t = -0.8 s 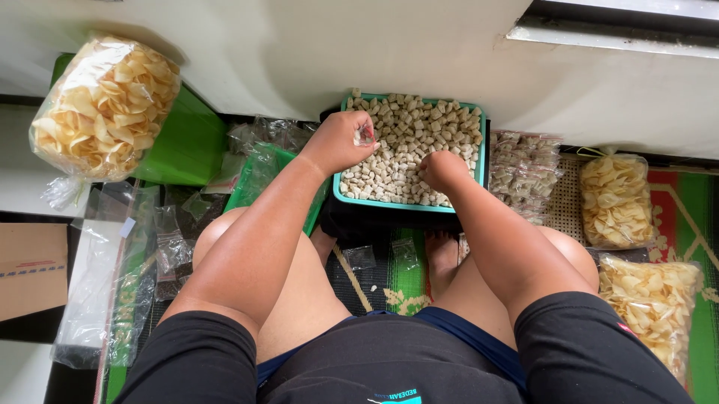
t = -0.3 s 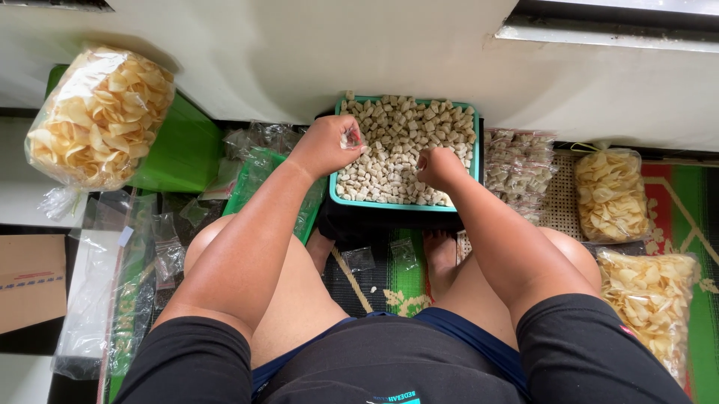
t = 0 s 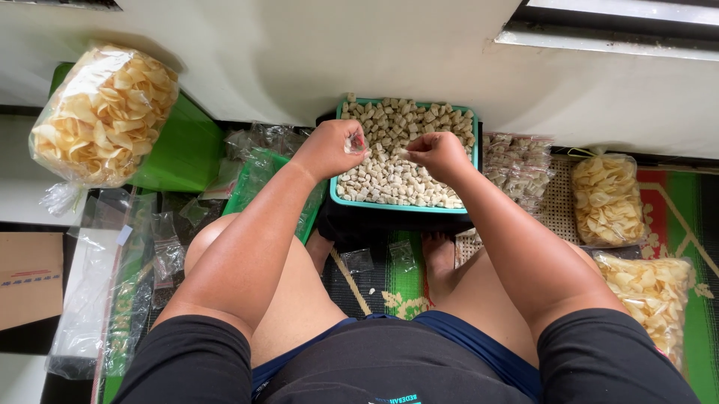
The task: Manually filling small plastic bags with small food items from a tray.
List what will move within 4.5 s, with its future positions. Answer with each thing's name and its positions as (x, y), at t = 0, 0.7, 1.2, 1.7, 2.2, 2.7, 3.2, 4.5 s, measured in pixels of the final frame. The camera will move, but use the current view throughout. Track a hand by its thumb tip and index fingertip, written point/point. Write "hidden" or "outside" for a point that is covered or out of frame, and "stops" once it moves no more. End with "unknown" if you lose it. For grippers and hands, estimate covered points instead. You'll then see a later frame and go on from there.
small clear zip bag: (353, 144) (385, 159) (387, 155) (377, 140) (376, 135) (379, 133) (398, 132) (422, 146)
small beige snack cube: (402, 153) (388, 159) hidden hidden hidden hidden hidden hidden
small beige snack cube: hidden hidden hidden hidden hidden hidden (431, 121) (423, 142)
left hand: (363, 152)/(360, 148) (399, 174)/(393, 162) (403, 170)/(394, 160) (391, 158)/(385, 143) (392, 152)/(385, 137) (396, 152)/(388, 133) (411, 151)/(403, 136) (438, 168)/(428, 133)
right hand: (407, 158)/(406, 152) (392, 166)/(390, 157) (389, 164)/(388, 157) (416, 141)/(416, 139) (415, 171)/(410, 166) (411, 156)/(409, 157) (433, 125)/(435, 119) (426, 151)/(423, 142)

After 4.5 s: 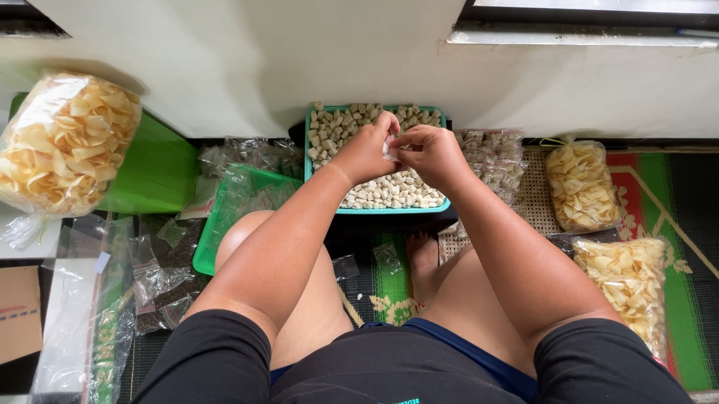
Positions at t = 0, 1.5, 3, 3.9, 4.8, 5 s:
small clear zip bag: (390, 149) (360, 129) (365, 128) (643, 194) (525, 184) (508, 179)
left hand: (407, 169)/(395, 135) (375, 139)/(361, 123) (360, 109)/(359, 107) (346, 180)/(335, 169) (317, 193)/(316, 186) (315, 195)/(315, 188)
right hand: (394, 153)/(391, 145) (358, 126)/(357, 122) (369, 110)/(372, 111) (666, 178)/(672, 181) (532, 179)/(531, 180) (515, 173)/(515, 173)

